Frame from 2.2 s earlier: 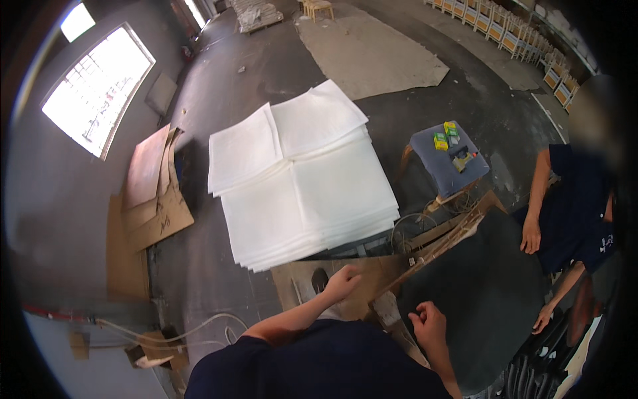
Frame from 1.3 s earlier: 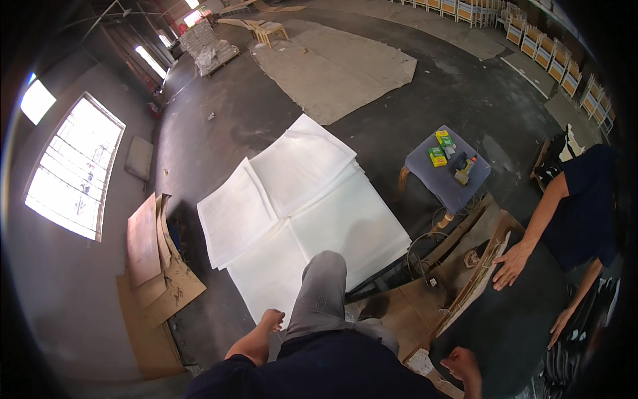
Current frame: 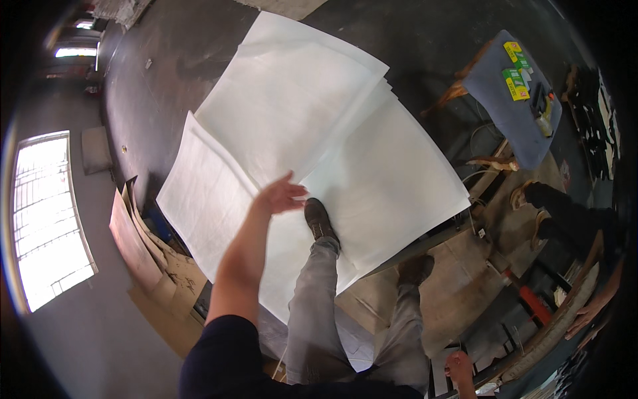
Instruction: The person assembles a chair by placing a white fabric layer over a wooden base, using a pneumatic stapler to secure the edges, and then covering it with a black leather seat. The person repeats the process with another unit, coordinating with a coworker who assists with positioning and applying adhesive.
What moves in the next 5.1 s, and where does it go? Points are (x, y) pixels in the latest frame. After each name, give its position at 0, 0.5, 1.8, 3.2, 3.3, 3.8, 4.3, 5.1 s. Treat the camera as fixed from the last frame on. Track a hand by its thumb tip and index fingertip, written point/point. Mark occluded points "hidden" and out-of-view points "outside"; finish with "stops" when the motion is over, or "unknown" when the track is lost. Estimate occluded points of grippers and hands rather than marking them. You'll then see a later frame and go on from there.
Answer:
plywood seat board with white foam padding: (289, 105) (290, 105) (272, 54) outside outside outside (517, 394) (578, 349)
left hand: (294, 168)/(306, 187) (263, 166)/(272, 170) (221, 100)/(225, 97) unknown
right hand: (444, 356)/(446, 358) (436, 343)/(437, 344) (438, 336)/(436, 337) (564, 371)/(553, 389) unknown

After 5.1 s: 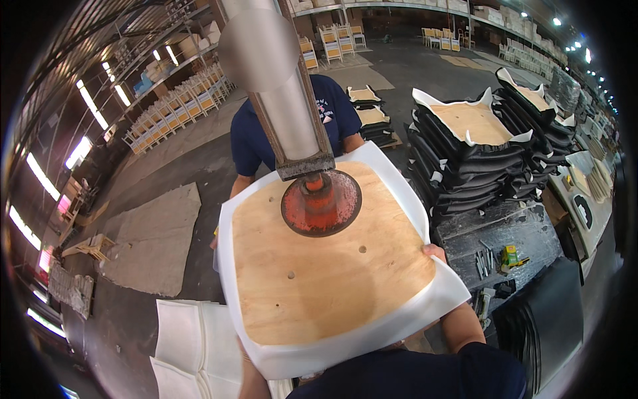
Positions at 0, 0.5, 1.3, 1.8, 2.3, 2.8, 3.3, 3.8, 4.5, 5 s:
plywood seat board with white foam padding: (329, 259) (346, 262) (344, 271) (347, 278) (343, 275) (349, 275) (346, 271) (348, 267) (352, 272) (350, 273)
left hand: (225, 317)/(241, 301) (262, 324)/(277, 313) (288, 327)/(292, 318) (290, 326)/(283, 320) (274, 330)/(271, 322) (281, 323)/(280, 331) (284, 320)/(279, 324) (289, 313)/(288, 322) (284, 322)/(287, 326) (279, 324)/(285, 328)
right hand: (422, 249)/(400, 243) (434, 246)/(424, 251) (422, 269)/(424, 263) (417, 272)/(426, 264) (412, 276)/(426, 271) (429, 257)/(428, 259) (428, 264)/(425, 261) (436, 254)/(433, 252) (430, 256)/(431, 262) (428, 254)/(434, 256)

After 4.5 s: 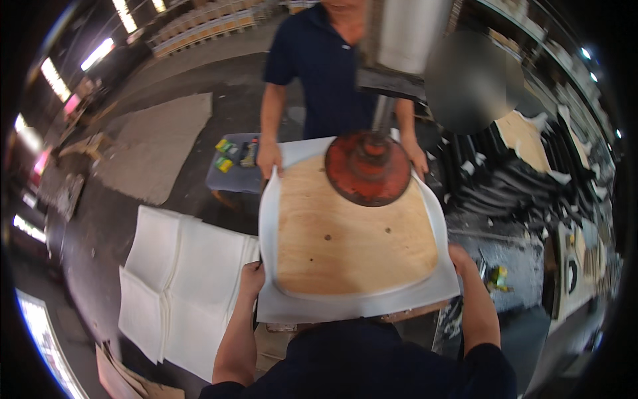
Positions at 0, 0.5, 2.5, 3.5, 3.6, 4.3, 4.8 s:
black leather seat cover: (259, 264) (255, 265) (347, 309) (348, 309) (356, 309) (363, 310) (346, 308)
left hand: (266, 260)/(267, 266) (260, 261)/(264, 267) (311, 260)/(314, 237) (304, 262)/(301, 249) (340, 263)/(340, 254) (392, 264)/(387, 266) (274, 266)/(266, 264)
right hand: (436, 244)/(433, 250) (434, 242)/(437, 246) (399, 259)/(406, 239) (429, 262)/(433, 260) stops

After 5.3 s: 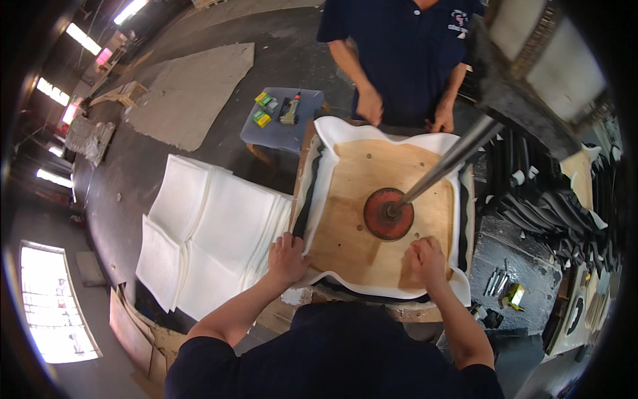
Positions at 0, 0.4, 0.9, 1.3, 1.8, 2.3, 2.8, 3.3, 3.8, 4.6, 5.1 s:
black leather seat cover: (369, 296) (310, 214) (309, 211) (367, 295) (367, 295) (367, 295) (367, 295) (363, 292) (359, 292) (353, 288) (344, 284)
left hand: (309, 258)/(298, 247) (303, 249)/(296, 249) (298, 251)/(290, 255) (340, 230)/(340, 209) (342, 244)/(350, 221) (313, 301)/(317, 307) (318, 271)/(329, 278) (334, 271)/(339, 287) (331, 271)/(334, 290) (316, 269)/(327, 283) (320, 268)/(329, 282)
right hand: (410, 249)/(412, 243) (307, 228)/(316, 240) (302, 225)/(306, 237) (393, 242)/(397, 235) (414, 251)/(420, 231) (452, 302)/(443, 304) (407, 295)/(396, 298) (399, 276)/(382, 292) (396, 280)/(382, 297) (392, 290)/(378, 296) (365, 274)/(344, 286)

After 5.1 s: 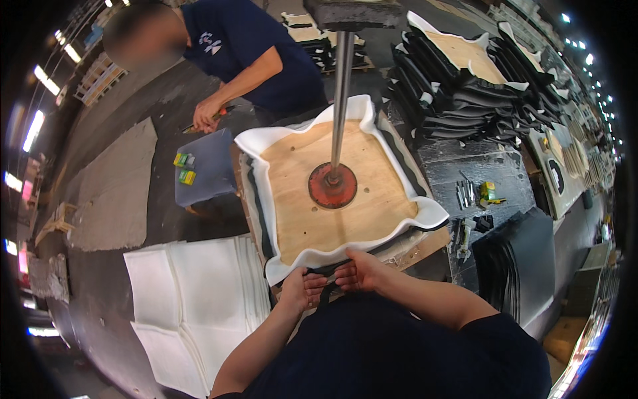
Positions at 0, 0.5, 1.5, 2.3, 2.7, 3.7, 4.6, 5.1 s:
black leather seat cover: (334, 267) (332, 272) (362, 257) (366, 261) (367, 260) (369, 258) (331, 268) (331, 270)
left hand: (305, 267)/(321, 275) (305, 262)/(323, 275) (322, 259)/(342, 270) (339, 259)/(348, 270) (341, 261)/(347, 271) (351, 261)/(361, 275) (313, 259)/(334, 274) (312, 262)/(329, 274)
right hand: (347, 248)/(336, 269) (338, 252)/(338, 273) (404, 238)/(397, 250) (381, 238)/(379, 249) (382, 231)/(380, 252) (399, 228)/(400, 250) (337, 269)/(340, 261) (340, 268)/(344, 264)

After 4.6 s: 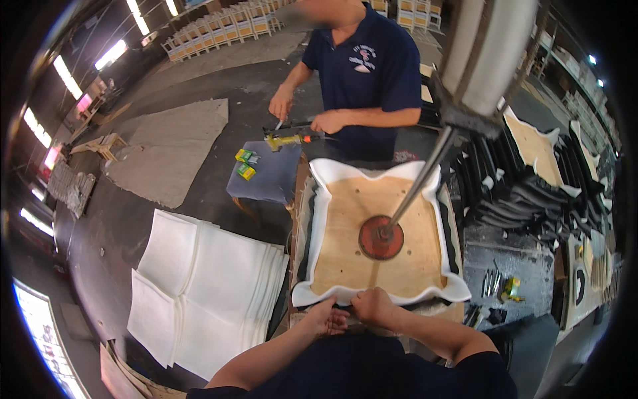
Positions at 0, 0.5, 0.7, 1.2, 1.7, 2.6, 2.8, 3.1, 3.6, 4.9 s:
black leather seat cover: (347, 308) (346, 310) (347, 310) (372, 300) (382, 300) (418, 259) (418, 259) (418, 259) (418, 259) (407, 307)
gray pneumatic stapler: (477, 316) hidden hidden hidden hidden (471, 320) (472, 321) (476, 323) (484, 363) (433, 323)
left hand: (334, 295)/(347, 315) (333, 297)/(344, 313) (333, 296)/(344, 315) (358, 293)/(366, 306) (356, 293)/(366, 304) (397, 337)/(400, 324) (396, 339)/(400, 327) (390, 343)/(397, 332) (370, 344)/(378, 337) (406, 303)/(401, 301)
right hand: (352, 311)/(358, 306) (355, 311)/(360, 309) (356, 313)/(360, 309) (388, 306)/(386, 304) (409, 300)/(409, 299) (463, 329)/(469, 329) (465, 328)/(471, 328) (466, 329)/(475, 328) (473, 357)/(479, 354) (420, 323)/(421, 319)

